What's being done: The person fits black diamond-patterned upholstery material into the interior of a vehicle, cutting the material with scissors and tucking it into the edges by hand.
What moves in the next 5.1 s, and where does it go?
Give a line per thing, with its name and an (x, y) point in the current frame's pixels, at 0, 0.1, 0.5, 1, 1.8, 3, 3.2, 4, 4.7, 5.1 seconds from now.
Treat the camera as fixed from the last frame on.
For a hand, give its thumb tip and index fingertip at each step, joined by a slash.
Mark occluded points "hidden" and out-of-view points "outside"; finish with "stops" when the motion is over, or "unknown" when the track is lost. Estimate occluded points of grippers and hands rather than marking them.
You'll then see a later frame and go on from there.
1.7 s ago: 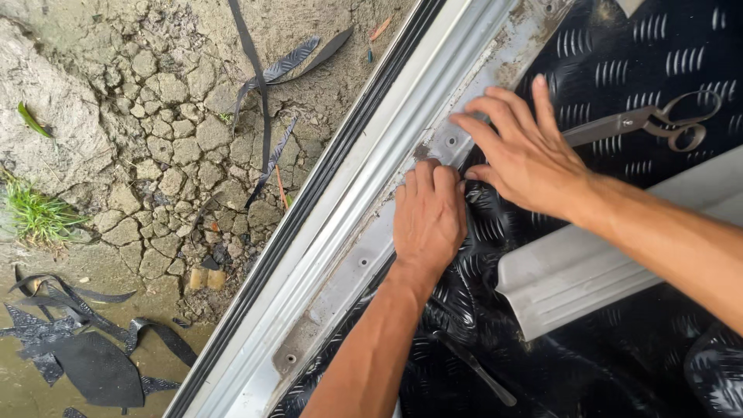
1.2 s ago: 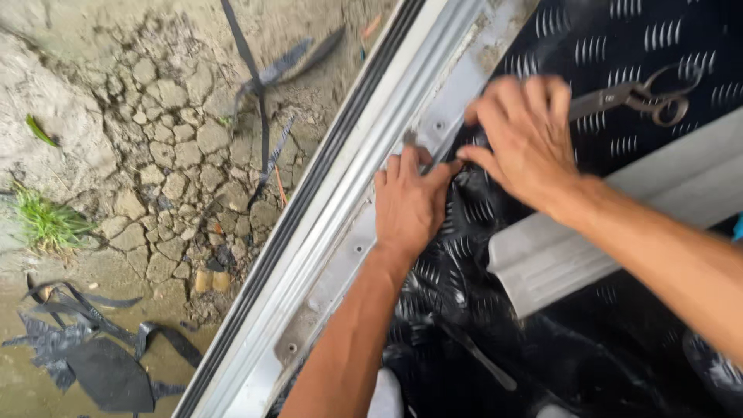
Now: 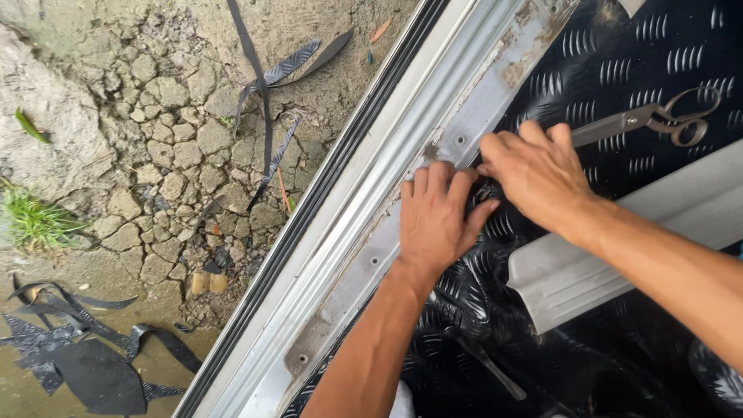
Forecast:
black diamond-patterned upholstery sheet: (520, 230) (519, 233) (525, 224) (522, 229) (519, 239) (518, 245) (518, 246) (506, 249) (527, 226) (527, 235)
left hand: (492, 202)/(474, 177) (488, 201)/(474, 190) (488, 187)/(480, 187) (488, 181)/(484, 180) (486, 185)/(470, 163) (479, 193)/(475, 162) (481, 196)/(476, 160) (477, 183)/(466, 168) (477, 211)/(484, 168) (468, 237)/(476, 198)
right hand: (485, 169)/(495, 157) (487, 169)/(495, 157) (526, 158)/(520, 134) (505, 179)/(501, 167) (492, 169)/(500, 164) (505, 196)/(508, 154) (498, 204)/(509, 156) (507, 206)/(497, 173) (542, 166)/(497, 137) (498, 181)/(491, 162)

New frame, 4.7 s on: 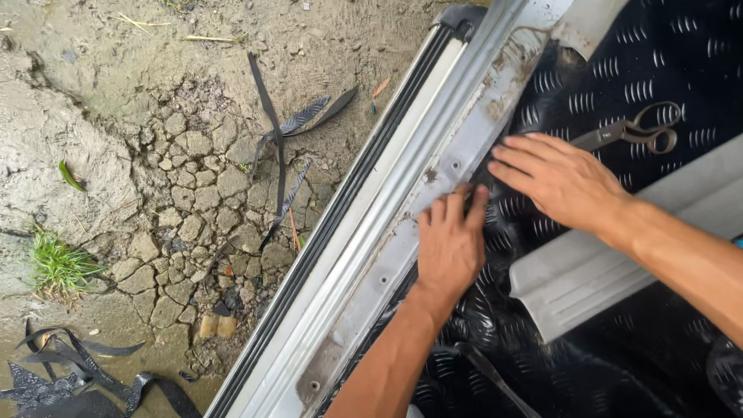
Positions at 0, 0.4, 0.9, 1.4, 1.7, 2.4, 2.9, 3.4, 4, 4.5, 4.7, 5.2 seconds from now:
black diamond-patterned upholstery sheet: (520, 238) (520, 246) (512, 248) (508, 243) (509, 245) (512, 246) (512, 243) (509, 239) (512, 242) (512, 241) (502, 243) (526, 242)
left hand: (476, 226)/(480, 188) (470, 249)/(474, 214) (456, 238)/(457, 205) (455, 233)/(458, 209) (457, 231)/(456, 209) (455, 233)/(459, 208) (464, 212)/(441, 194) (459, 216)/(466, 192) (463, 214)/(451, 197) (432, 221)/(417, 202) (452, 256)/(458, 222) (491, 197)/(489, 174)
right hand: (529, 186)/(489, 163) (493, 200)/(485, 185) (473, 198)/(477, 187) (484, 208)/(473, 193) (483, 204)/(474, 193) (504, 203)/(475, 188) (515, 207)/(471, 184) (512, 184)/(480, 168) (488, 190)/(485, 179) (480, 188)/(488, 177) (486, 191)/(478, 179) (502, 182)/(490, 168)

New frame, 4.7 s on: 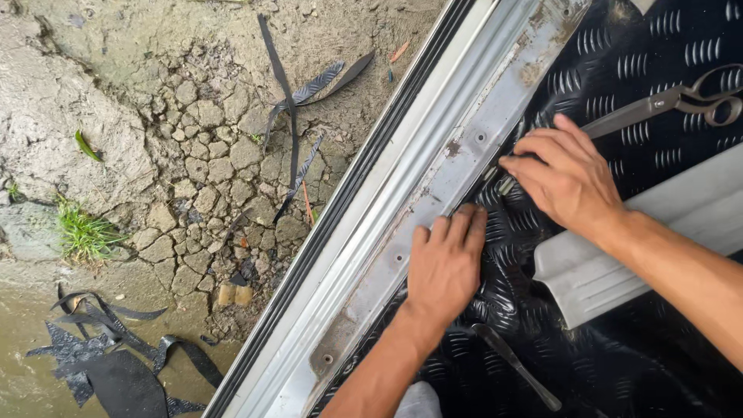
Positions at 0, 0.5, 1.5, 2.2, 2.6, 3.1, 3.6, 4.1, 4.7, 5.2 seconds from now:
black diamond-patterned upholstery sheet: (528, 232) (556, 232) (593, 202) (592, 208) (592, 213) (593, 212) (590, 210) (591, 217) (648, 177) (643, 171)
left hand: (473, 244)/(481, 208) (519, 182)/(519, 155) (505, 204)/(529, 168) (502, 200)/(529, 171) (503, 200)/(526, 169) (503, 197)/(529, 171) (522, 183)/(534, 148) (521, 182)/(536, 145) (544, 114)/(565, 65) (540, 113)/(567, 72)
right hand: (513, 174)/(504, 161) (533, 165)/(520, 149) (564, 131)/(555, 109) (545, 136)/(545, 121) (557, 139)/(538, 116) (567, 138)/(547, 119) (574, 141)/(543, 111) (575, 141)/(549, 116) (615, 70)/(582, 43) (617, 73)/(588, 53)

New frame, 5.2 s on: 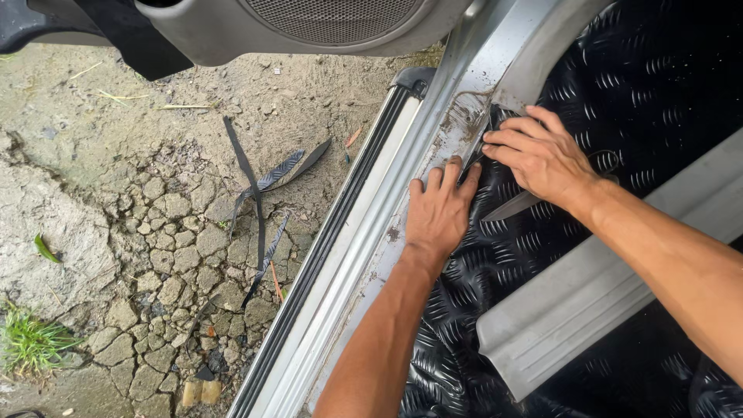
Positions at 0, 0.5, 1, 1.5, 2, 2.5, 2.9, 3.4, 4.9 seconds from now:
black diamond-patterned upholstery sheet: (546, 235) (543, 235) (550, 231) (547, 229) (548, 238) (553, 236) (543, 246) (547, 243) (585, 161)
left hand: (461, 194)/(475, 162) (466, 192)/(474, 161) (470, 185)/(473, 151) (465, 187)/(461, 157) (474, 177)/(481, 148) (495, 195)/(512, 166) (490, 181)/(497, 157) (518, 156)/(508, 123) (489, 183)/(497, 149)
right hand: (512, 161)/(488, 148) (512, 163)/(484, 151) (508, 151)/(486, 136) (516, 152)/(493, 139) (537, 185)/(512, 152) (543, 177)/(510, 145) (536, 198)/(512, 166) (536, 226)/(530, 201) (525, 209)/(514, 153)

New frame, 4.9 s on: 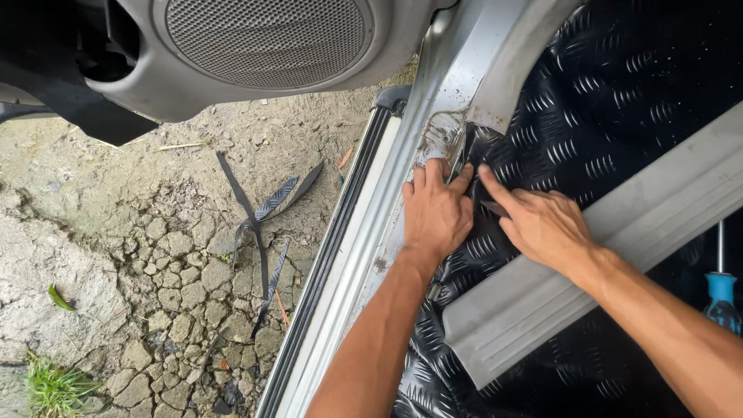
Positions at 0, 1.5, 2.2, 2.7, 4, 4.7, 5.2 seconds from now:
large metal scissors: (497, 209) (497, 209) (534, 239) (616, 164) (535, 189) (520, 204) (526, 222)
gray plastic sill trim panel: (604, 242) (604, 242) (604, 242) (556, 211) (595, 199) stops
black diamond-patterned upholstery sheet: (557, 168) (493, 251) (516, 249) (559, 283) (560, 277) (557, 289) (553, 289)
left hand: (463, 199)/(468, 164) (426, 312)/(438, 286) (488, 170)/(474, 153) (476, 173)/(478, 147) (460, 171)/(472, 143) (463, 168)/(473, 143) (467, 170)/(474, 143)
right hand: (504, 221)/(486, 166) (506, 217)/(489, 159) (514, 215)/(501, 196) (704, 154)/(728, 122) (488, 173)/(502, 191) (490, 171)/(500, 180) (491, 170)/(497, 181)

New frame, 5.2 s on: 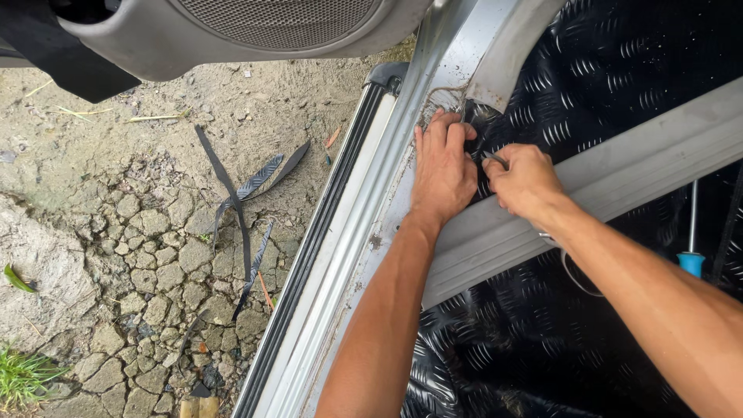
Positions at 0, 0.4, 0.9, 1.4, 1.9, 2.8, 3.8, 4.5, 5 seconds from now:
large metal scissors: (536, 221) (529, 220) (514, 234) (577, 200) (569, 208) (519, 205) (546, 219) (549, 218) (564, 208)
black diamond-patterned upholstery sheet: (546, 284) (543, 285) (534, 290) (548, 287) (553, 288) (524, 295) (544, 295) (546, 293) (548, 281)
left hand: (461, 162)/(470, 134) (460, 163)/(469, 135) (472, 159)/(470, 136) (486, 156)/(477, 151) (482, 155)/(480, 151) (483, 156)/(472, 147) (480, 165)/(475, 149) (474, 171)/(474, 154) (467, 179)/(483, 163)
right hand: (486, 163)/(490, 174) (482, 157)/(487, 167) (483, 155)/(488, 167) (512, 148)/(515, 146) (501, 167)/(501, 173) (487, 160)/(497, 167) (492, 161)/(505, 171) (490, 161)/(503, 167) (499, 163)/(501, 177)

